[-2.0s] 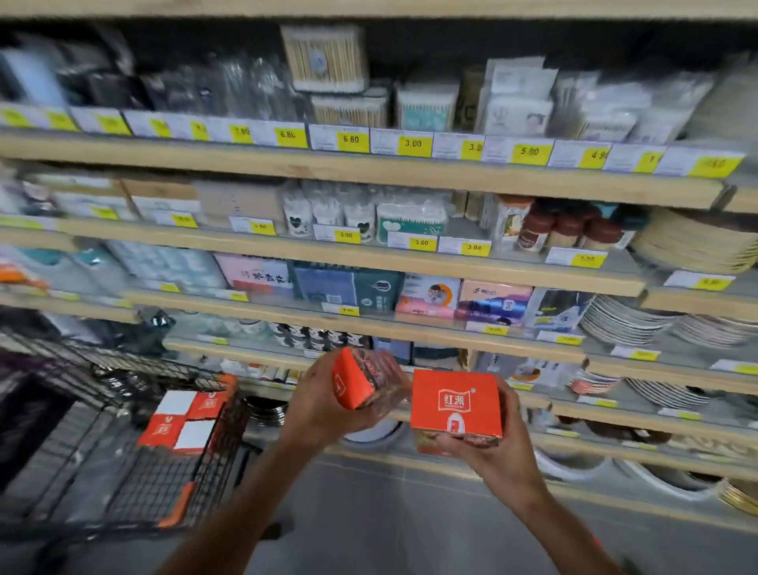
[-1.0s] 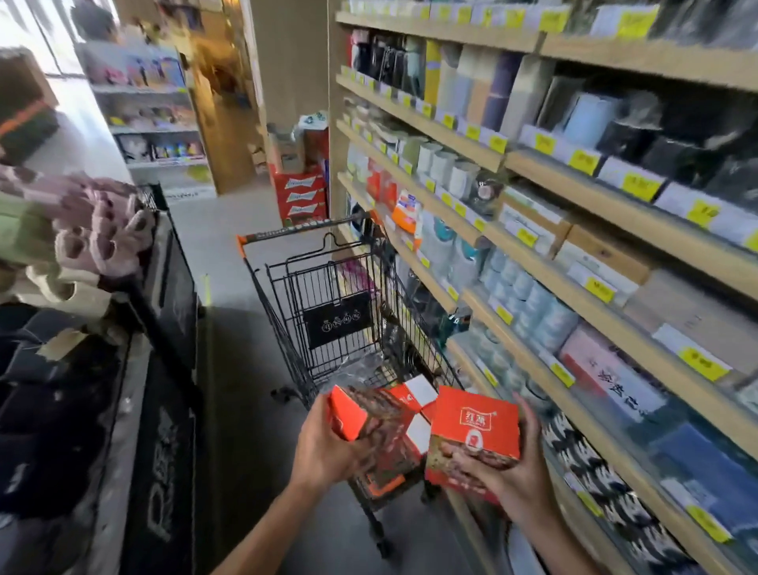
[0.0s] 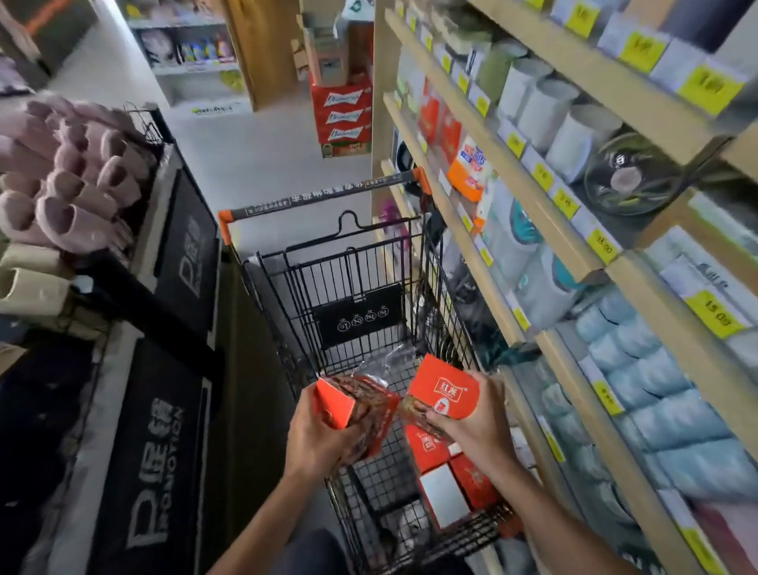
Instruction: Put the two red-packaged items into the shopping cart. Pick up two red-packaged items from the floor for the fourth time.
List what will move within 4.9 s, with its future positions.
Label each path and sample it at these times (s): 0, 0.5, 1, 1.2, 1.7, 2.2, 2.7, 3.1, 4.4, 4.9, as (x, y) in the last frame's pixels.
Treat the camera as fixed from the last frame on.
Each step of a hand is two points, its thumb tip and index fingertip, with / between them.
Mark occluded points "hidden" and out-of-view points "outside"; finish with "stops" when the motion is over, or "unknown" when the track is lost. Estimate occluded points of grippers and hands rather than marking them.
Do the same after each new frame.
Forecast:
red food box: (355, 411) (361, 372) (372, 387) (374, 389) (377, 390) (406, 400) (415, 395) (415, 375) hidden hidden
red food box: (441, 397) (434, 354) (429, 382) (430, 386) (431, 385) (436, 376) (437, 375) (437, 359) hidden hidden
left hand: (368, 435)/(331, 387) (379, 381)/(343, 359) (388, 398)/(355, 377) (390, 404)/(357, 378) (390, 395)/(358, 378) (418, 395)/(392, 385) (422, 397)/(396, 377) (400, 355)/(396, 323) outside unknown
right hand: (428, 417)/(464, 373) (421, 366)/(454, 348) (414, 391)/(444, 372) (418, 399)/(442, 375) (422, 399)/(448, 379) (436, 385)/(455, 360) (436, 385)/(454, 361) (424, 346)/(434, 321) outside unknown

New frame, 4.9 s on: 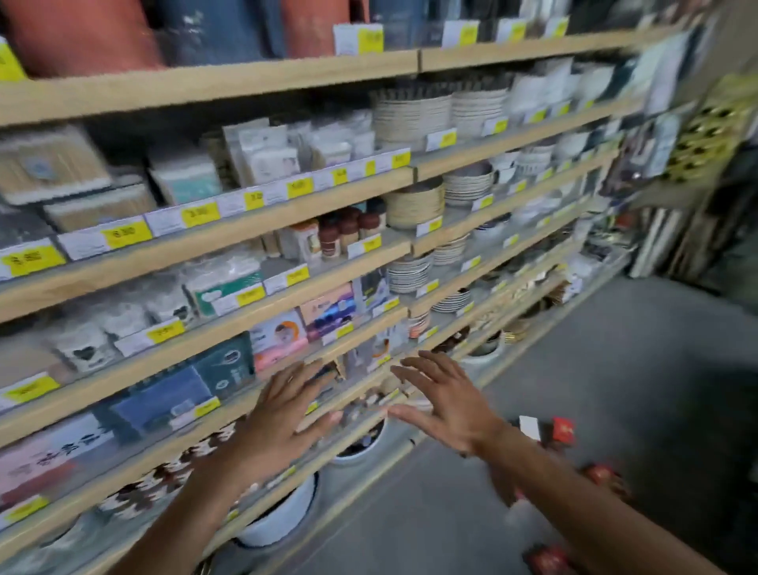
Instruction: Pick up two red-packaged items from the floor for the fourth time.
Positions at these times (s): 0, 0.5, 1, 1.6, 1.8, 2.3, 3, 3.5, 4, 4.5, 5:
red food box: hidden (520, 483) (520, 483) (520, 483) (520, 483) (520, 483) (516, 475) (523, 466) (523, 465) (529, 459) (562, 390)
red food box: hidden (477, 438) (477, 438) (477, 438) (477, 438) (477, 438) (477, 438) (477, 438) (476, 438) (492, 428) (525, 365)
left hand: (333, 413)/(336, 371) (500, 382)/(508, 353) (503, 357)/(513, 337) (548, 354)/(549, 341) (545, 362)/(542, 350) (510, 406)/(507, 396) (481, 439)/(482, 429) (478, 443)/(462, 438) (482, 439)/(464, 444) (496, 436)/(476, 412) (527, 378)/(518, 356)
right hand: (392, 408)/(394, 373) (579, 412)/(592, 389) (584, 380)/(610, 369) (615, 372)/(629, 373) (600, 382)/(613, 382) (541, 423)/(560, 418) (505, 480)/(526, 461) (516, 472)/(531, 455) (516, 470)/(531, 453) (522, 467)/(537, 447) (557, 399)/(571, 379)

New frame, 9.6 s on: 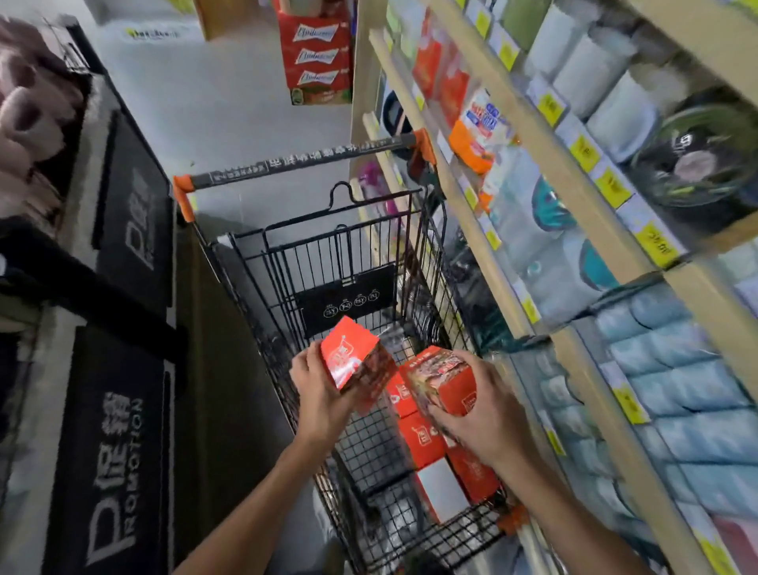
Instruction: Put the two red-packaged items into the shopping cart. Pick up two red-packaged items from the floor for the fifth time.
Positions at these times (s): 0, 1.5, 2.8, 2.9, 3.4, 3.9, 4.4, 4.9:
red food box: (441, 379) (412, 342) (452, 379) (452, 379) hidden hidden hidden hidden
red food box: (356, 359) (388, 358) (419, 392) (419, 392) hidden hidden hidden hidden
left hand: (374, 387)/(327, 340) (397, 360)/(378, 355) (512, 329)/(529, 265) (560, 363)/(584, 292) outside unknown
right hand: (430, 413)/(457, 353) (396, 336)/(410, 316) (595, 355)/(588, 291) (682, 414)/(644, 325) outside unknown

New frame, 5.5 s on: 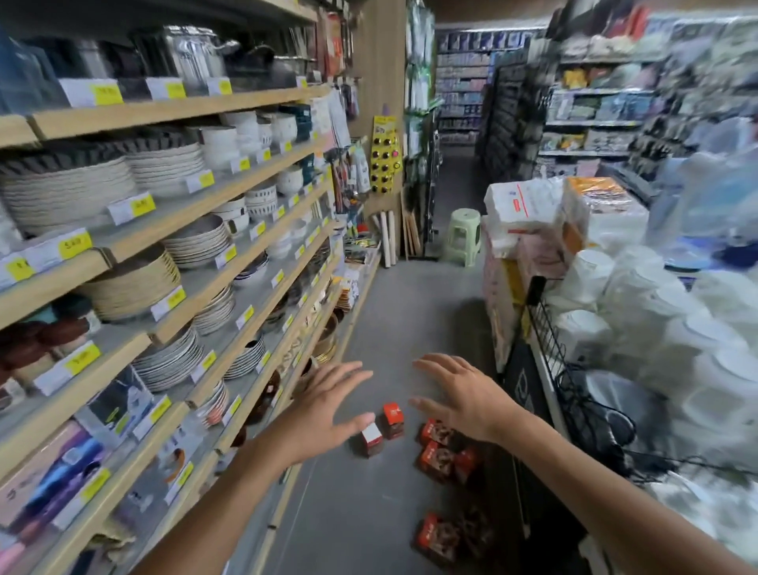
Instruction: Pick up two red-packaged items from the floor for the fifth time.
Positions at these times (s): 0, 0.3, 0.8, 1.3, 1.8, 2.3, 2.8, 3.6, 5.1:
red food box with white base: (371, 439) (371, 439) (371, 439) (371, 439) (371, 439) (371, 439) (371, 439) (352, 423) (332, 279)
red food box: (392, 418) (392, 418) (392, 418) (392, 418) (392, 418) (392, 418) (392, 418) (390, 413) (383, 273)
left hand: (373, 412)/(372, 369) (371, 367)/(378, 336) (366, 322)/(378, 306) (402, 305)/(407, 300) (394, 335)/(388, 337) (383, 412)/(363, 400) (383, 430)/(355, 428) (362, 423)/(344, 411) (344, 283)/(321, 266)
right hand: (412, 397)/(413, 358) (413, 362)/(420, 332) (404, 323)/(419, 308) (434, 307)/(445, 300) (428, 334)/(436, 329) (398, 387)/(406, 376) (390, 416)/(398, 402) (377, 420)/(398, 399) (380, 282)/(391, 257)

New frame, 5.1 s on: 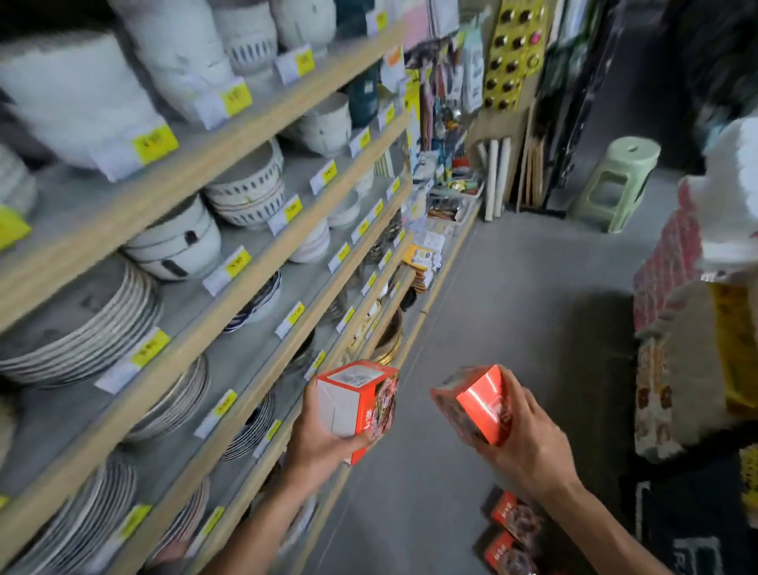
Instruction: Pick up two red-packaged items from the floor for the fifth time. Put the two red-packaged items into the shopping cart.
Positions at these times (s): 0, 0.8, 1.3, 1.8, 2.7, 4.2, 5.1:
red food box with white base: (358, 407) outside outside hidden hidden hidden hidden
red food box: (474, 405) (171, 511) outside outside hidden hidden hidden
left hand: (377, 437)/(337, 377) outside outside unknown
right hand: (461, 439)/(500, 369) outside/(168, 452) outside outside unknown

